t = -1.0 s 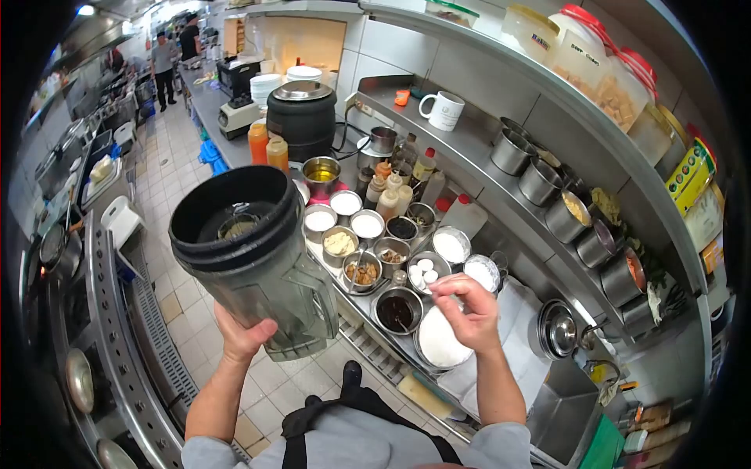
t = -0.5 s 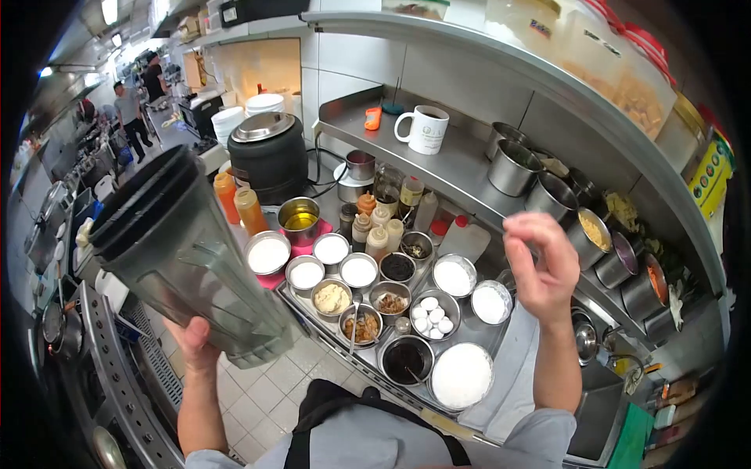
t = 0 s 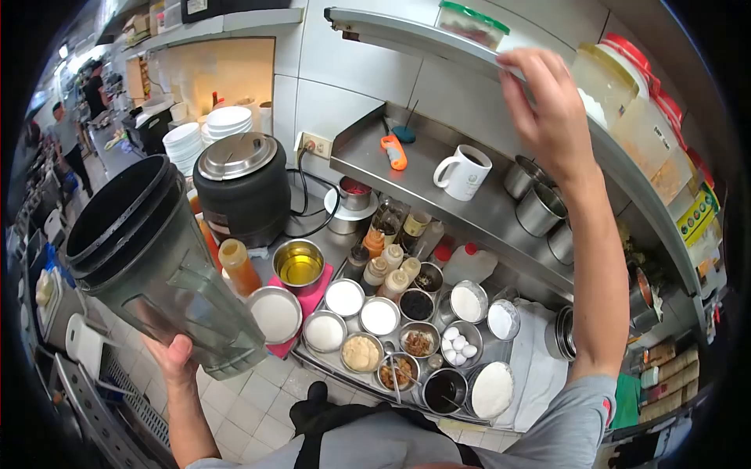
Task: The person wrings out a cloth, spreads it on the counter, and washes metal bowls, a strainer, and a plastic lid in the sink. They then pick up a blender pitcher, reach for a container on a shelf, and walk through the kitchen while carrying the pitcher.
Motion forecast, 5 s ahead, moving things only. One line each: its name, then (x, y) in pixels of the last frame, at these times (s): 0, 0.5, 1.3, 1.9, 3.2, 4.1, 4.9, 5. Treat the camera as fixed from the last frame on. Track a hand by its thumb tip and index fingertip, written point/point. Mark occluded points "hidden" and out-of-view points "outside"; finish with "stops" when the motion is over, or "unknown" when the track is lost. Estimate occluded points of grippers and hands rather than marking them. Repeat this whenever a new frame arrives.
clear blender pitcher with black rim: (164, 270) (164, 196) outside outside hidden hidden hidden hidden
clear container with green lid: (471, 26) (471, 27) (532, 55) (532, 55) hidden hidden hidden hidden
left hand: (179, 344)/(147, 279) (155, 254)/(151, 206) outside outside unknown
right hand: (512, 75)/(507, 59) (489, 28)/(483, 10) (541, 190)/(530, 158) (575, 368)/(588, 349) unknown

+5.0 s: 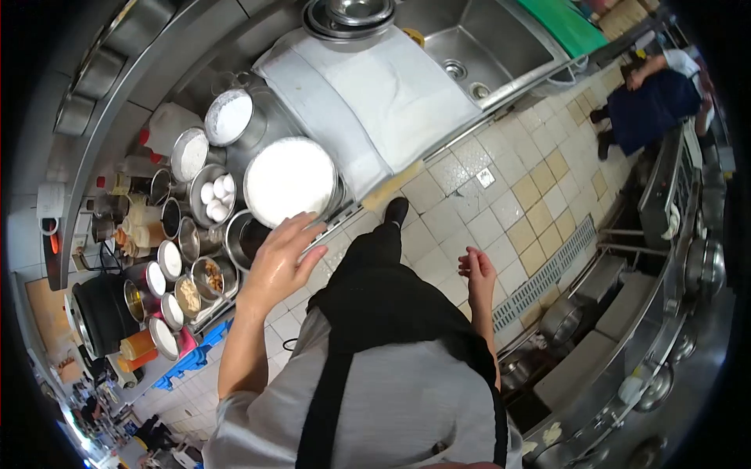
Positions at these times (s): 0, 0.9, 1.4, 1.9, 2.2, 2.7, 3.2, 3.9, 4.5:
left hand: (323, 249)/(319, 226) (464, 59)/(466, 54) (507, 67)/(505, 60) (554, 26)/(556, 21) (595, 48)/(598, 41) (613, 64)/(609, 54) (600, 63)/(597, 59) (520, 55)/(513, 53) (469, 63)/(467, 64)
right hand: (473, 253)/(467, 249) (567, 191)/(562, 189) (588, 117)/(581, 116) (601, 131)/(597, 133) (606, 167)/(600, 168) (642, 151)/(638, 152) (623, 147)/(619, 150) (613, 88)/(607, 88) (539, 50)/(535, 47)

